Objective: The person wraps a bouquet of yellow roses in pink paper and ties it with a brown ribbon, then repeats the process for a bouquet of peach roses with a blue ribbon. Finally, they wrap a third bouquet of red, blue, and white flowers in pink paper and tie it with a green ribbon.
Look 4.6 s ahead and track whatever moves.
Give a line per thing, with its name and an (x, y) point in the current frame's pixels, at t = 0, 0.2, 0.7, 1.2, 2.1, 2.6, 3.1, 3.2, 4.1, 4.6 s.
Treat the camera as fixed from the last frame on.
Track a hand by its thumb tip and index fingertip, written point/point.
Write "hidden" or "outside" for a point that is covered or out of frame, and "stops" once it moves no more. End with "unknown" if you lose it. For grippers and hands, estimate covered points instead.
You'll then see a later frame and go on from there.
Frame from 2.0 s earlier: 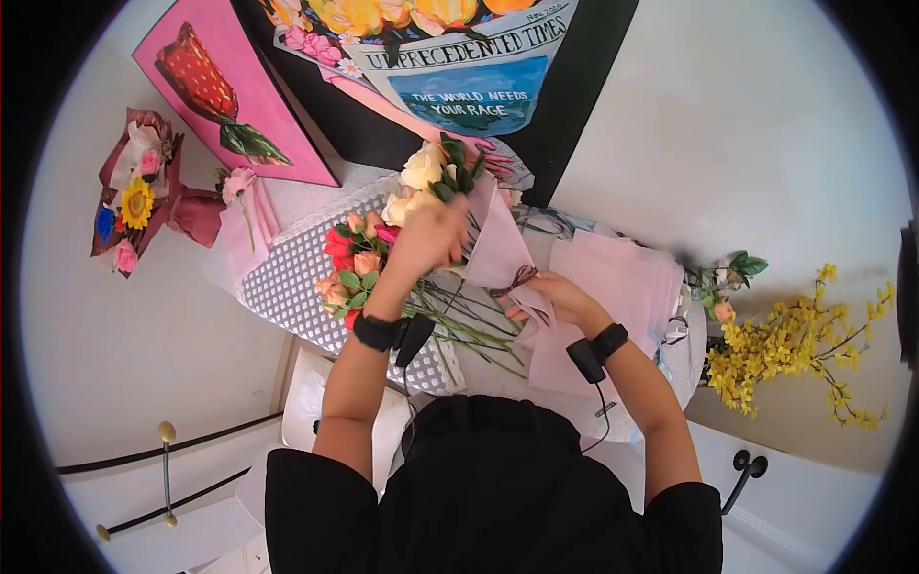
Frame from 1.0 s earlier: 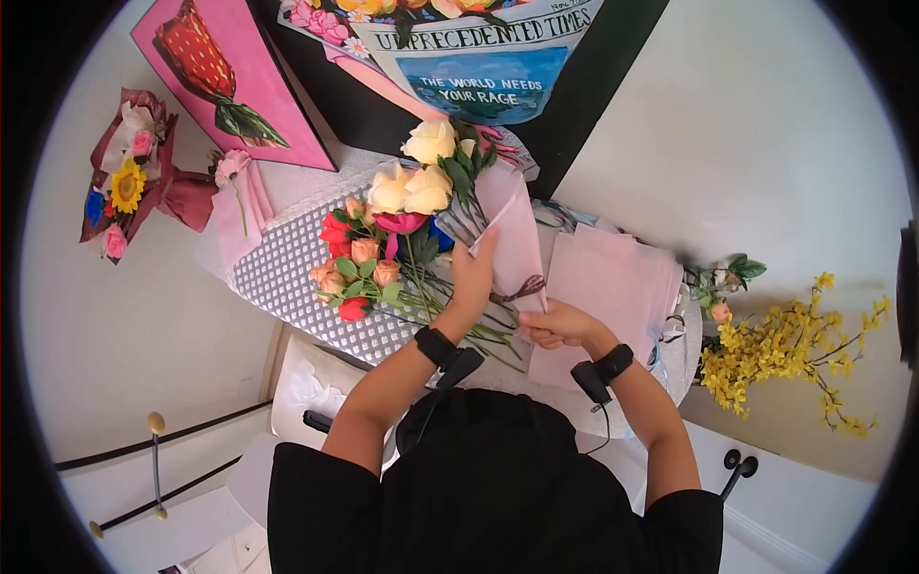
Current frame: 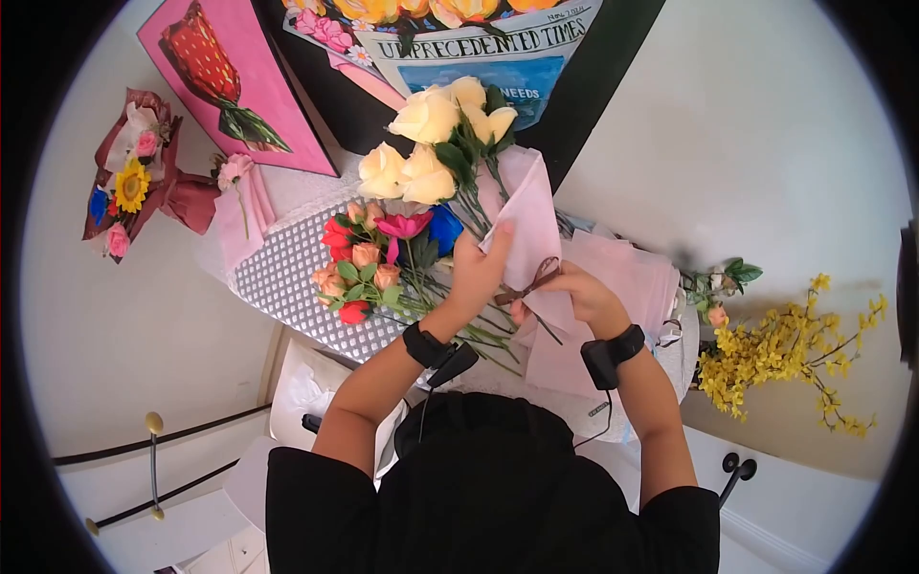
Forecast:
bunch of pale yellow roses: (439, 148) (419, 142) (434, 132) (507, 162) (497, 203) (501, 181) (522, 178) (519, 178) (529, 183) (556, 172)
pink wrapping paper: (528, 234) (517, 225) (514, 230) (534, 241) (545, 266) (539, 252) (544, 243) (544, 241) (586, 300) (607, 307)
brown ribbon: (534, 283) (525, 278) (502, 289) (512, 294) (536, 288) (532, 271) (549, 267) (548, 265) (579, 237) (605, 253)
left hand: (507, 225)/(511, 225) (499, 222)/(504, 227) (422, 237)/(340, 183) (490, 194)/(491, 155) (479, 124)/(497, 137) (459, 165)/(455, 157) (467, 151)/(461, 146) (476, 202)/(474, 200) (555, 248)/(552, 242) (571, 250)/(597, 232)
right hand: (539, 282)/(517, 290) (547, 277)/(519, 282) (498, 268)/(487, 246) (504, 272)/(494, 228) (542, 259)/(507, 238) (542, 227)/(504, 228) (544, 231)/(518, 243) (548, 227)/(522, 242) (575, 216)/(566, 238) (600, 224)/(567, 246)

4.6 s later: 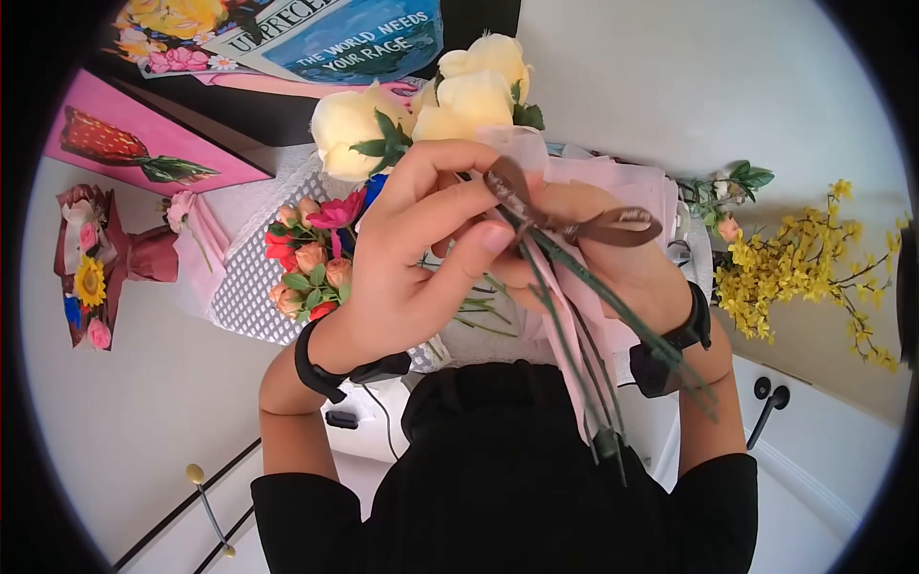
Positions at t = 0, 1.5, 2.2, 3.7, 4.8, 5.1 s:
bunch of pale yellow roses: (438, 118) (441, 140) (441, 180) (479, 204) (594, 135) (643, 132)
pink wrapping paper: (563, 301) (560, 330) (548, 327) (534, 301) (577, 199) (606, 195)
brown ribbon: (546, 220) (518, 264) (518, 273) (534, 278) (607, 259) (573, 267)
left hand: (492, 228)/(523, 193) (489, 256)/(519, 243) (494, 294)/(501, 275) (517, 305)/(516, 296) (561, 274)/(568, 266) (509, 286)/(514, 281)
right hand: (530, 174)/(485, 221) (483, 217)/(474, 253) (493, 246)/(487, 271) (516, 262)/(514, 264) (623, 208)/(605, 190) (654, 227)/(643, 198)

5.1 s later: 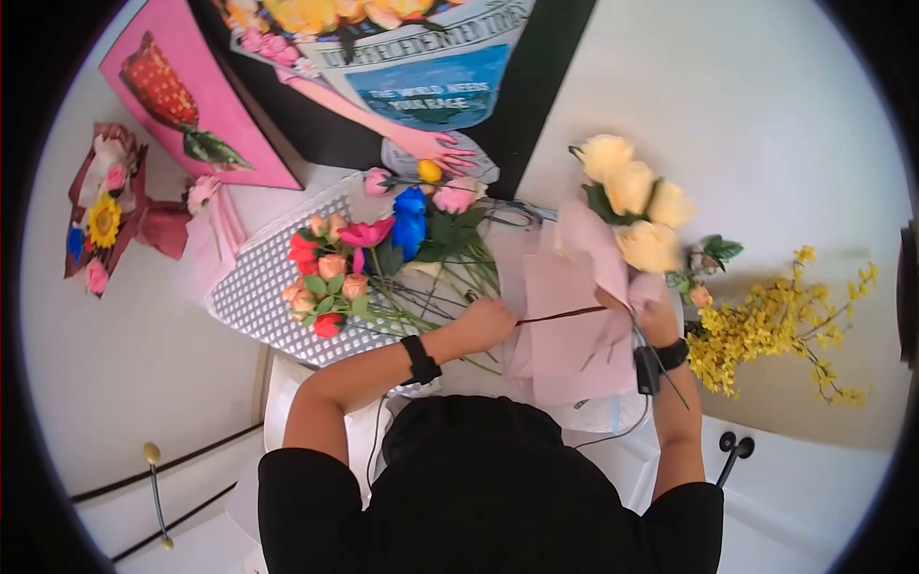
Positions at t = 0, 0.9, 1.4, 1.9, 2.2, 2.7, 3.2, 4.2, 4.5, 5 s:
bunch of pale yellow roses: (632, 205) (637, 207) (556, 197) (520, 199) (509, 210) (511, 220) (486, 226) (525, 241) (529, 233) (532, 221)
pink wrapping paper: (596, 254) (581, 275) (519, 250) (540, 292) (540, 299) (533, 294) (518, 287) (583, 311) stops
brown ribbon: (560, 316) hidden hidden hidden (584, 229) stops
left hand: (502, 328)/(506, 324) (554, 279)/(562, 262) (498, 216)/(504, 200) (463, 189)/(481, 178) (482, 237)/(492, 215) (518, 285)/(459, 222) (464, 244)/(468, 223) (523, 264)/(519, 268) (528, 261)/(522, 258) (528, 248)/(524, 235)
right hand: (633, 282)/(626, 258) (595, 276)/(595, 253) (569, 267)/(550, 227) (543, 270)/(538, 231) (551, 235)/(525, 229) (543, 232)/(521, 228) (526, 258)/(516, 246) (536, 269)/(545, 245) (540, 263)/(540, 247) (541, 249)/(540, 230)

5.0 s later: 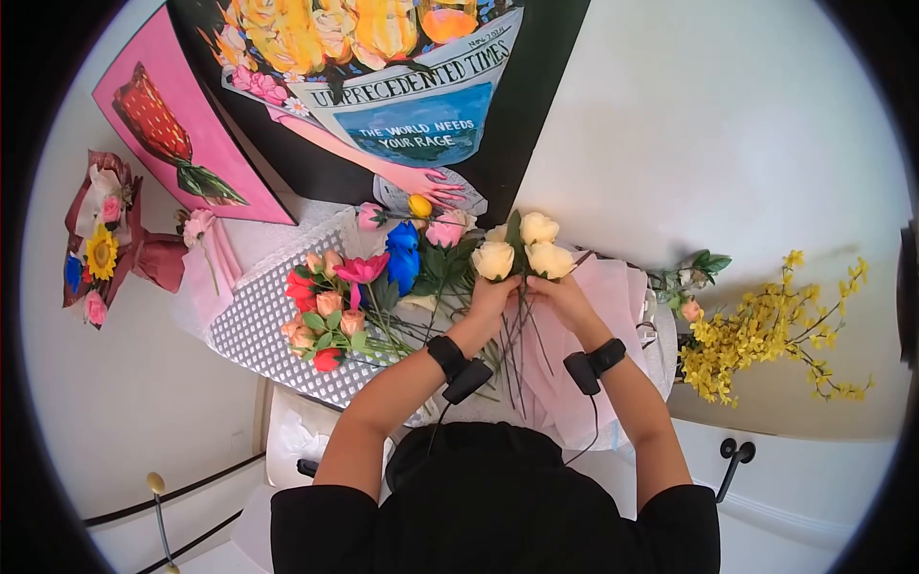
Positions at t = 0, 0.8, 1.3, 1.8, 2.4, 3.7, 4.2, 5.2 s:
bunch of pale yellow roses: (523, 251) (529, 233) (514, 224) (507, 223) (515, 231) (548, 205) (555, 191) (532, 178)
left hand: (519, 277)/(515, 265) (524, 269)/(519, 252) (503, 244)/(502, 231) (492, 237)/(493, 227) (518, 278)/(516, 251) (515, 226)/(479, 135) (540, 284)/(526, 252) (549, 316)/(539, 300)
right hand: (532, 278)/(530, 259) (532, 261)/(531, 249) (549, 255)/(546, 245) (541, 278)/(538, 256) (521, 266)/(525, 250) (556, 255)/(538, 237) (530, 235)/(529, 256) (518, 241)/(518, 232)

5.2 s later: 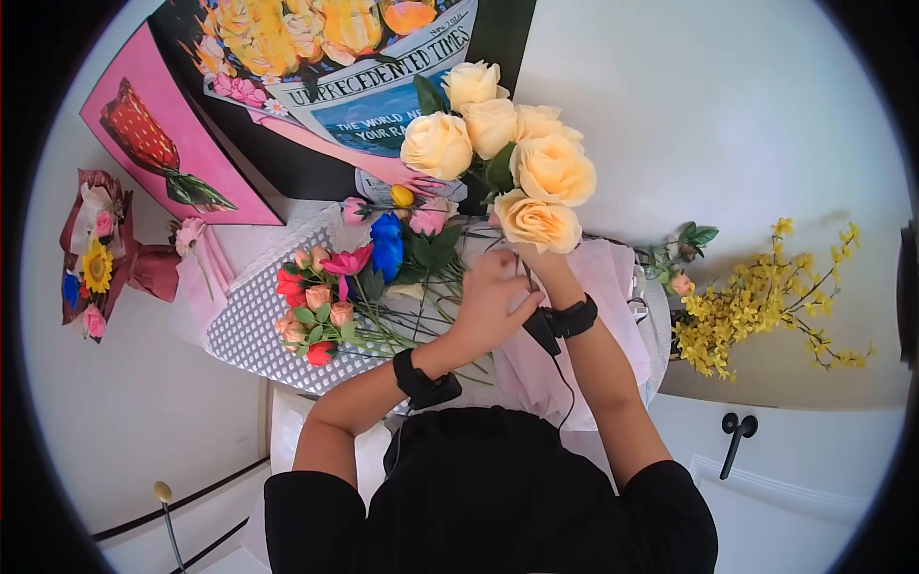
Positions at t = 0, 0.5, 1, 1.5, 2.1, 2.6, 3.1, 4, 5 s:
bunch of pale yellow roses: (505, 158) (486, 158) (555, 170) (523, 197) (613, 170) (630, 215) (644, 218) (509, 271) (521, 257)
pink wrapping paper: (560, 337) (560, 337) (560, 337) (560, 337) (568, 318) (565, 323) (573, 324) (571, 334) (571, 334)
left hand: (532, 293)/(521, 278) (518, 278)/(515, 276) (512, 303)/(499, 302) (529, 173)/(531, 154) (522, 336)/(551, 326) (521, 342)/(527, 335) (555, 284)/(550, 259) (531, 299)/(540, 296) (544, 320)/(556, 329)
right hand: (497, 221)/(496, 213) (491, 229)/(490, 211) (519, 225)/(523, 215) (516, 245)/(514, 231) (629, 225)/(626, 230) (637, 258)/(636, 262) (642, 262)/(640, 264) (526, 297)/(524, 288) (581, 319)/(569, 299)

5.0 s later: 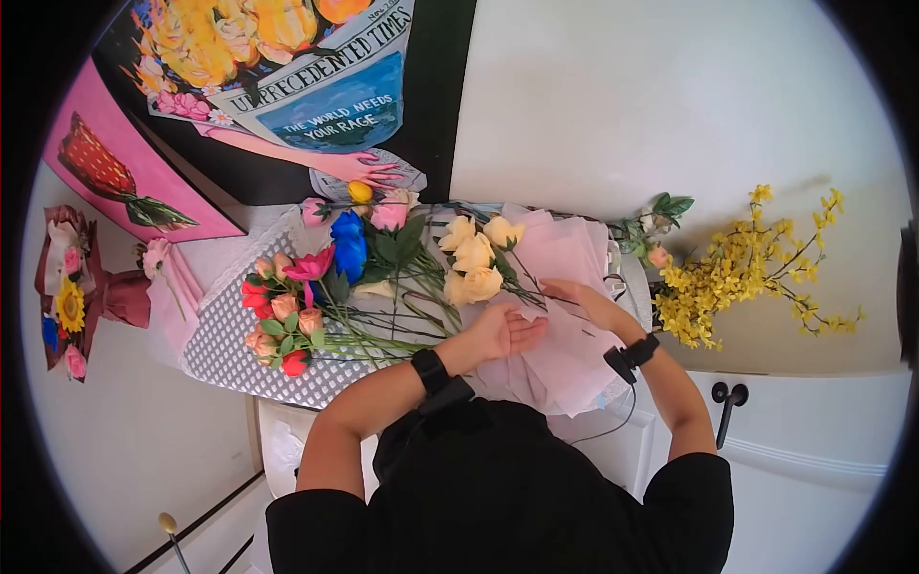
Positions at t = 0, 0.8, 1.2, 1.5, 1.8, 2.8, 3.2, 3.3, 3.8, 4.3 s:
pink wrapping paper: (553, 327) (553, 312) (556, 315) (561, 315) (557, 315) (563, 306) (560, 304) (559, 305) stops
left hand: (518, 306)/(532, 314) (516, 281)/(528, 268) (518, 328)/(544, 292) (519, 323)/(547, 296) (518, 321)/(551, 301) (515, 287)/(540, 269) (503, 300)/(537, 287) (502, 299)/(537, 286) (486, 302)/(516, 305) (486, 311)/(512, 311)
right hand: (556, 302)/(542, 282) (572, 344)/(557, 335) (570, 335)/(557, 329) (595, 307)/(594, 296) (564, 280)/(572, 271) (518, 319)/(519, 309) (554, 323)/(557, 302) (555, 323)/(558, 305) (568, 324)/(559, 308) (538, 315)/(543, 299)

